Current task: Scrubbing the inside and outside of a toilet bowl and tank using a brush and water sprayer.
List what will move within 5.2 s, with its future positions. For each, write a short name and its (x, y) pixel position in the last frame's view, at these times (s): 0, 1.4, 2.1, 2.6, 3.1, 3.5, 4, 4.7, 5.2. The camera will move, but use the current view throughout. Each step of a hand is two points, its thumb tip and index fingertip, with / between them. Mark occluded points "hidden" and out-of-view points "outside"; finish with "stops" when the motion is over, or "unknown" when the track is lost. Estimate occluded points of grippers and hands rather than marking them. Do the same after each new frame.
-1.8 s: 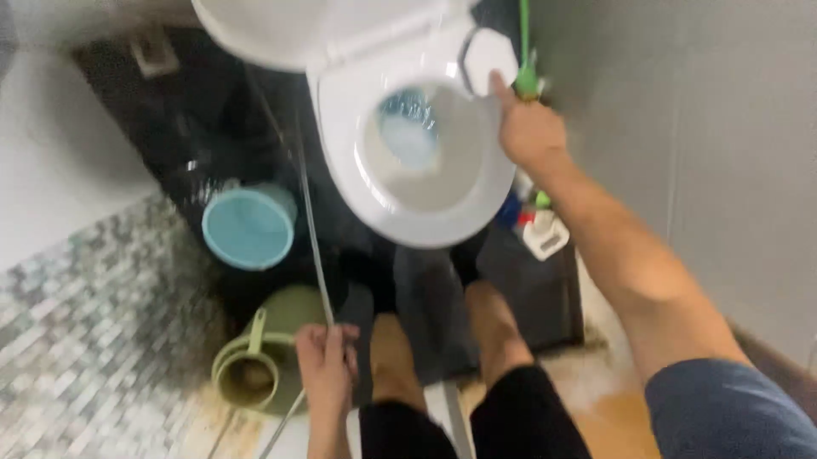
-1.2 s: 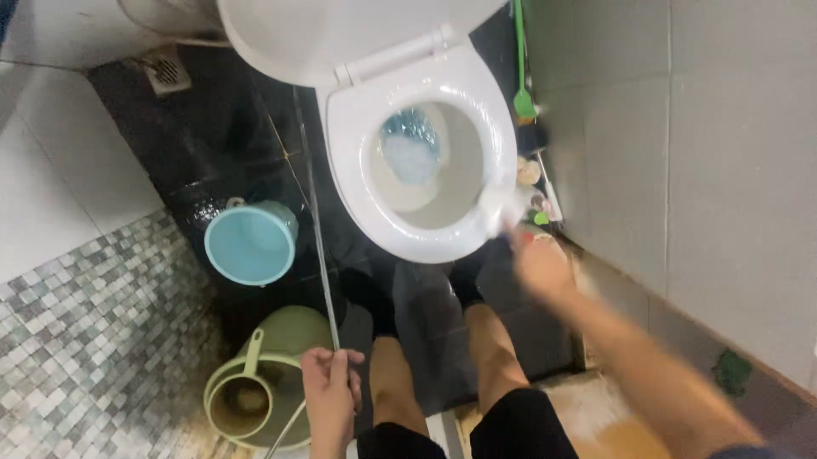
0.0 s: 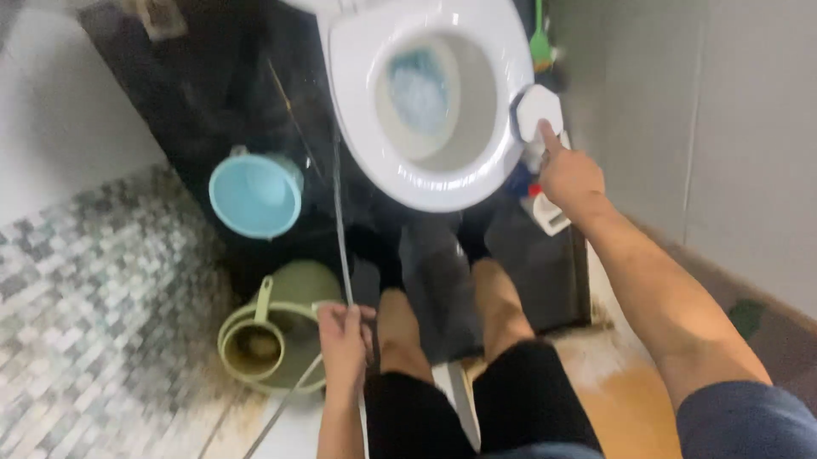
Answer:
white long-handled scrub brush: (539, 115) (396, 176) (337, 135) (350, 153) (359, 163) (333, 105) (421, 12) (481, 166) (620, 256)
thin translucent water hose: (304, 380) (253, 382) (245, 381) (239, 380) (244, 362) (249, 371) (251, 368) (261, 376) outside
left hand: (354, 310)/(349, 312) (323, 306)/(318, 309) (317, 304)/(311, 306) (315, 305)/(310, 308) (314, 298)/(309, 300) (326, 301)/(321, 302) (324, 301)/(317, 304) (339, 305)/(332, 307) (322, 341)/(313, 346)
right hand: (538, 188)/(531, 177) (423, 206)/(402, 173) (379, 167)/(351, 134) (390, 175)/(355, 149) (381, 101)/(383, 95) (367, 101)/(352, 78) (432, 59)/(426, 40) (508, 211)/(492, 164) (618, 295)/(626, 259)

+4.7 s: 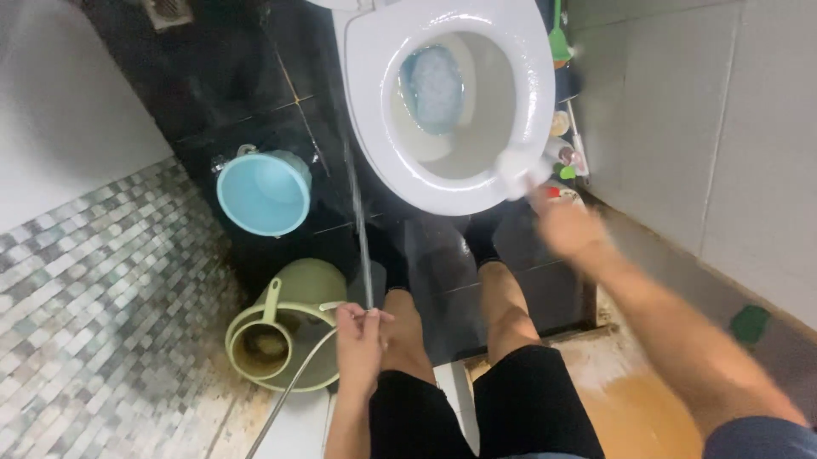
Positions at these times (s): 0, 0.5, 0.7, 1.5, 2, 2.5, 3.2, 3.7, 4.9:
white long-handled scrub brush: (520, 172) (661, 267) (680, 316) (620, 285) (604, 268) (662, 287) (721, 305) (709, 295) (551, 249)
thin translucent water hose: (294, 380) outside outside outside outside outside outside outside outside
left hand: (372, 309)/(365, 311) (365, 345)/(356, 350) (378, 358)/(369, 359) (412, 423)/(404, 411) (444, 430)/(439, 417) (493, 425)/(487, 407) (497, 382)/(489, 372) (469, 389)/(458, 374) (400, 360)/(395, 362)
right hand: (546, 218)/(531, 170) (659, 307)/(667, 270) (672, 355)/(686, 318) (612, 334)/(623, 283) (596, 311)/(613, 263) (646, 341)/(658, 281) (697, 359)/(715, 299) (685, 352)/(704, 288) (564, 286)/(559, 254)

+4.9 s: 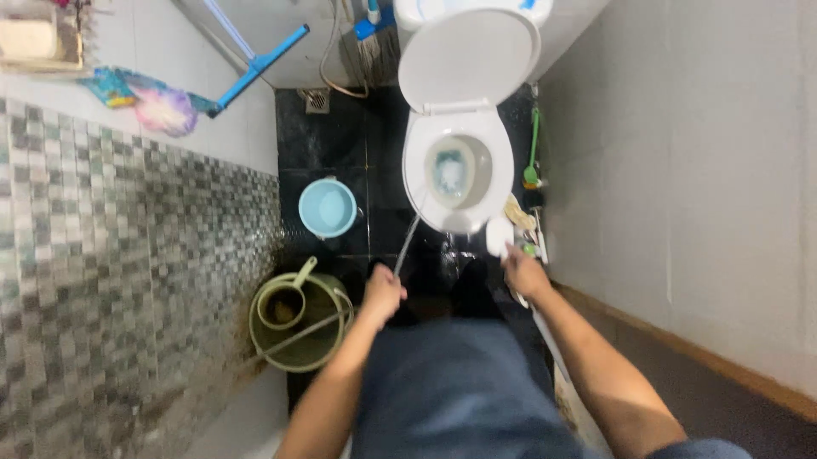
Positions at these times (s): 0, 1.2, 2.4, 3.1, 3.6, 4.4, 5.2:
white long-handled scrub brush: (499, 236) (438, 148) (427, 120) (455, 138) (413, 137) (403, 173) (412, 183)
thin translucent water hose: (288, 340) (322, 265) (335, 251) (341, 246) (332, 254) (287, 269) (280, 274)
left hand: (396, 277)/(393, 278) (383, 237)/(380, 239) (393, 230)/(389, 230) (394, 219)/(390, 219) (381, 219)/(377, 220) (373, 245)/(368, 246) (362, 247)/(356, 248)
right hand: (505, 259)/(504, 242) (451, 150)/(453, 135) (436, 143)/(433, 121) (457, 156)/(453, 149) (425, 156)/(424, 135) (424, 162)/(412, 156) (443, 191)/(441, 186)

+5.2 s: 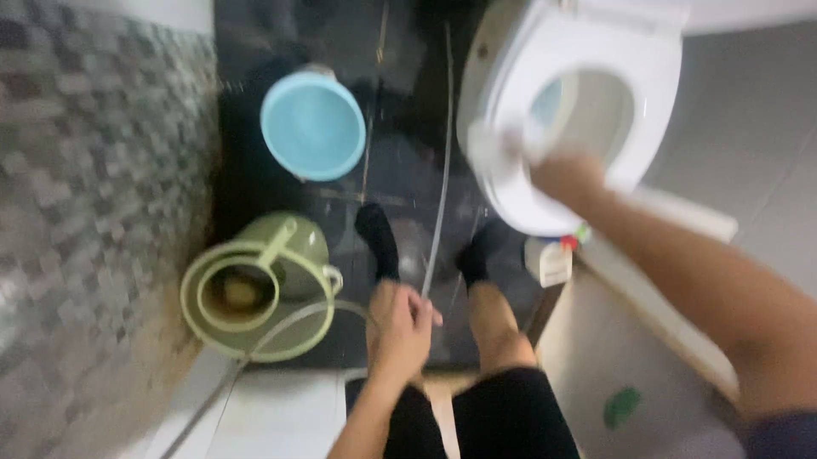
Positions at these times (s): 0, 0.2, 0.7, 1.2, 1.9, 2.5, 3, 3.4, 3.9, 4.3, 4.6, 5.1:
white long-handled scrub brush: (493, 148) (484, 151) (666, 301) (708, 368) (811, 425) outside (800, 429) (795, 428) (798, 417) (798, 419) (800, 422) (812, 440)
thin translucent water hose: (262, 344) (271, 355) (319, 451) outside outside outside outside outside outside outside outside outside
left hand: (425, 294)/(416, 298) (429, 304)/(420, 306) (439, 378)/(430, 379) (519, 441)/(508, 439) outside outside outside outside outside outside outside outside
right hand: (550, 182)/(546, 169) (528, 177)/(511, 139) (655, 333)/(672, 306) (688, 397)/(701, 371) outside/(780, 418) outside/(793, 444) outside/(778, 421) outside/(768, 422) (765, 456)/(764, 414) outside/(765, 417) outside/(768, 416) outside/(781, 431)

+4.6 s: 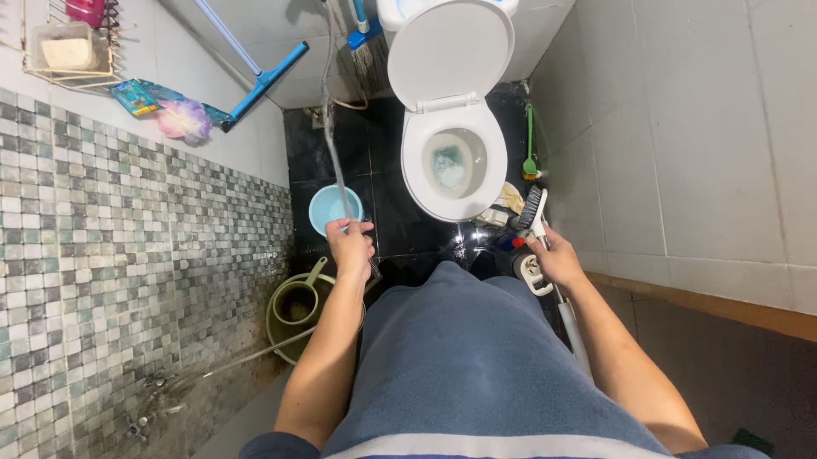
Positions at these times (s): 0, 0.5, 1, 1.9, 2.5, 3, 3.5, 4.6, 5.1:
white long-handled scrub brush: (536, 212) (535, 213) (543, 222) (547, 229) (553, 237) (555, 238) (552, 237) (556, 242) (563, 249)
thin translucent water hose: (268, 349) (274, 346) (281, 344) (289, 346) (279, 354) (284, 353) (287, 347) (295, 347) (295, 341)
left hand: (356, 220)/(350, 220) (409, 231)/(406, 229) (432, 233)/(427, 232) (429, 250)/(424, 249) (396, 232)/(399, 233) (381, 246)/(385, 247) (375, 261)/(379, 271) (401, 271)/(393, 282) (434, 253)/(423, 262)
right hand: (527, 239)/(535, 222) (526, 240)/(533, 221) (535, 250)/(542, 231) (535, 253)/(540, 238) (542, 261)/(548, 245) (544, 263)/(550, 247) (542, 260)/(547, 245) (545, 263)/(549, 249) (553, 273)/(558, 257)

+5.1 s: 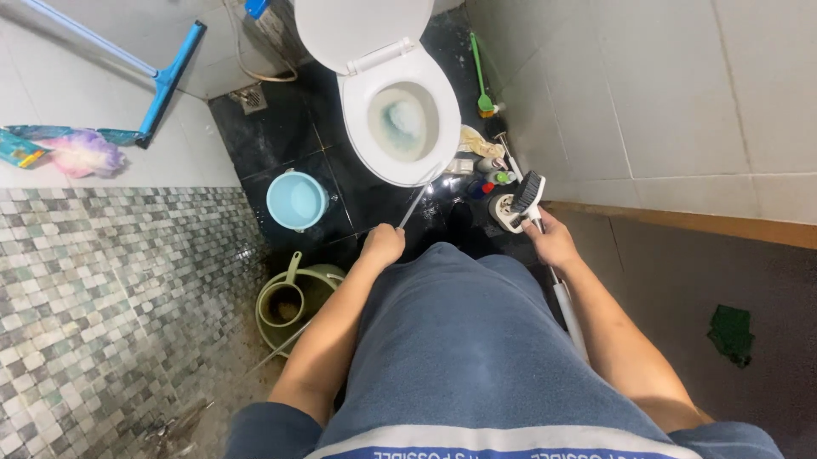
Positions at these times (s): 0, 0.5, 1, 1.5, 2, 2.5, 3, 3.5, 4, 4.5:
white long-handled scrub brush: (530, 198) (529, 195) (497, 173) (493, 172) (489, 155) (467, 121) (473, 129) outside (409, 11) (455, 39)
thin translucent water hose: (278, 348) (257, 365) (259, 362) (265, 362) (285, 328) (312, 243) (305, 257) (294, 263) (299, 261) (303, 244)
white toilet seat ring: (402, 120) (402, 120) (402, 120) (402, 120) (402, 120) (402, 120) (402, 120) (389, 56) outside outside
left hand: (402, 228)/(393, 239) (389, 194)/(387, 206) (357, 208)/(361, 219) (363, 232)/(367, 244) (357, 228)/(360, 239) (374, 198)/(376, 204) (360, 220)/(364, 225) (351, 233)/(358, 239) (363, 230)/(368, 236) (363, 198)/(371, 204)
right hand: (523, 224)/(526, 206) (521, 222)/(525, 203) (494, 204)/(497, 184) (492, 201)/(495, 181) (481, 187)/(490, 200) (446, 135)/(446, 145) (458, 138)/(452, 142) (449, 19)/(444, 32) outside (453, 60)/(441, 69)

